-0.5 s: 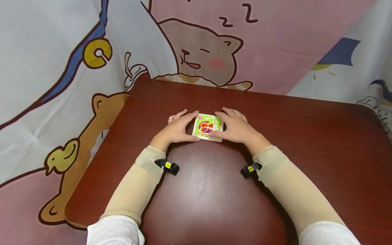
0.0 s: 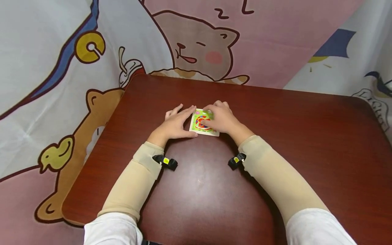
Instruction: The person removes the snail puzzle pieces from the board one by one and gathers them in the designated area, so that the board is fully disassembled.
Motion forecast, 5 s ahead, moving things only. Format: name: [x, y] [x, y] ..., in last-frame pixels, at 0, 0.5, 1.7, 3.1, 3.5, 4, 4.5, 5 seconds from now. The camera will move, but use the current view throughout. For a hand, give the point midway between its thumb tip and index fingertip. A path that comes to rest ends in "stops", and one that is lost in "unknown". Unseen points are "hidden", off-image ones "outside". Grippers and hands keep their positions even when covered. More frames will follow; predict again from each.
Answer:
right hand: [206, 117] [204, 114] [205, 114] [205, 115] [206, 115] [206, 115] [204, 112] [209, 109]

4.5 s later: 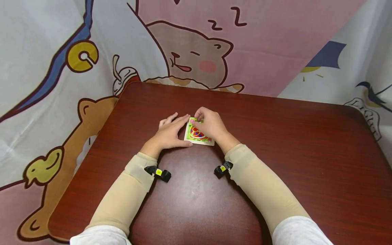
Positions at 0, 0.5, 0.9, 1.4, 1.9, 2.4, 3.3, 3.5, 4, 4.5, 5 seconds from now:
green puzzle piece with pink flower: [194, 121] [198, 119] [210, 118] [226, 119] [234, 121] stops
right hand: [198, 120] [203, 117] [217, 117] [234, 116] [241, 118] [241, 119] [243, 118] [244, 115] [237, 106] [214, 112] [201, 122]

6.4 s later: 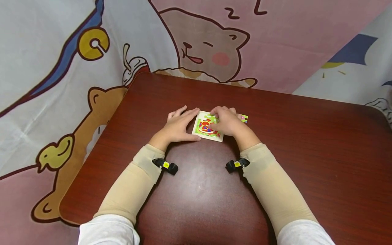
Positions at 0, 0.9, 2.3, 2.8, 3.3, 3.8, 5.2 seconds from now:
green, white and red puzzle edge piece: [209, 118] [210, 117] [211, 119] [209, 119] [207, 122] [207, 122] [249, 122]
right hand: [214, 121] [214, 120] [213, 122] [211, 120] [208, 122] [209, 121] [256, 120]

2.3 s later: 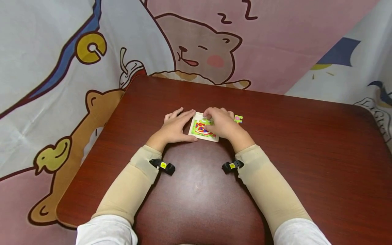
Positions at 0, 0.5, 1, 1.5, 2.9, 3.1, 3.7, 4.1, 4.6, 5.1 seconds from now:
green, white and red puzzle edge piece: [206, 120] [205, 120] [203, 123] [203, 123] [244, 122] [249, 123] stops
right hand: [209, 122] [207, 121] [204, 123] [205, 122] [250, 120] [255, 119] [259, 118] [258, 116] [258, 117] [244, 117]

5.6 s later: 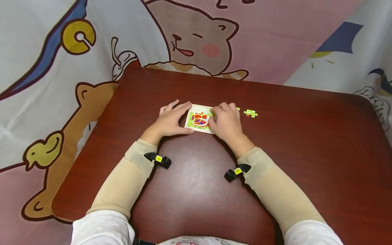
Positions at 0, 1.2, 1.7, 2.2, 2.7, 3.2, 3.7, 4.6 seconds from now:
right hand: [216, 115] [212, 112] [213, 112] [213, 111] [212, 113] [210, 113] [207, 110] [216, 114]

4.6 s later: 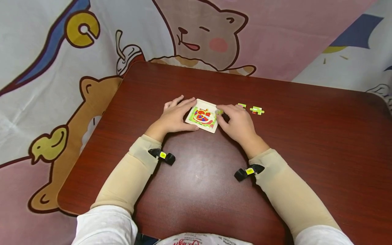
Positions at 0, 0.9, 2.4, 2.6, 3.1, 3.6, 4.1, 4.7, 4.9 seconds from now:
green puzzle corner piece: [220, 112] [260, 112] [268, 113] [272, 114] stops
right hand: [222, 111] [262, 111] [269, 112] [273, 111] [274, 112] [280, 108] [266, 105] [219, 105] [216, 108]

